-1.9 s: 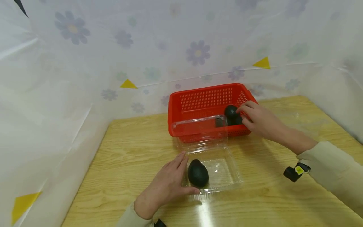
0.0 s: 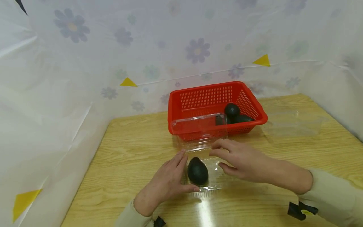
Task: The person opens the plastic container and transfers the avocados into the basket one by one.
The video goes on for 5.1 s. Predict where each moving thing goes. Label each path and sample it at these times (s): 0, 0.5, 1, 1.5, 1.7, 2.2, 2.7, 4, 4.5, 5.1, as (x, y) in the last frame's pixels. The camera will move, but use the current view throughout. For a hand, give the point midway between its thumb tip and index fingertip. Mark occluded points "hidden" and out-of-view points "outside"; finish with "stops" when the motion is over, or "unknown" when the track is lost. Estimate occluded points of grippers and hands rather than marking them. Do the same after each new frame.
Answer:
dark green avocado: (198, 172) (198, 172) (201, 170) (211, 168) (213, 167) (216, 166) (217, 164) (225, 140) (225, 132) (224, 121)
right hand: (216, 161) (207, 174) (206, 178) (213, 177) (214, 176) (213, 174) (214, 171) (222, 147) (222, 138) (221, 128)

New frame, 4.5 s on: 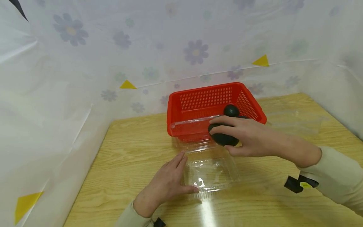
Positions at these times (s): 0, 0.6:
dark green avocado: (223, 134) (222, 123)
right hand: (220, 140) (218, 130)

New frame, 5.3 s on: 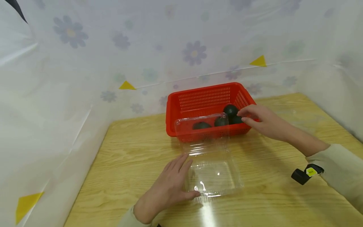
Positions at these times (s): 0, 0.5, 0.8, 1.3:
clear plastic clamshell container: hidden (209, 159) (202, 160) (183, 161)

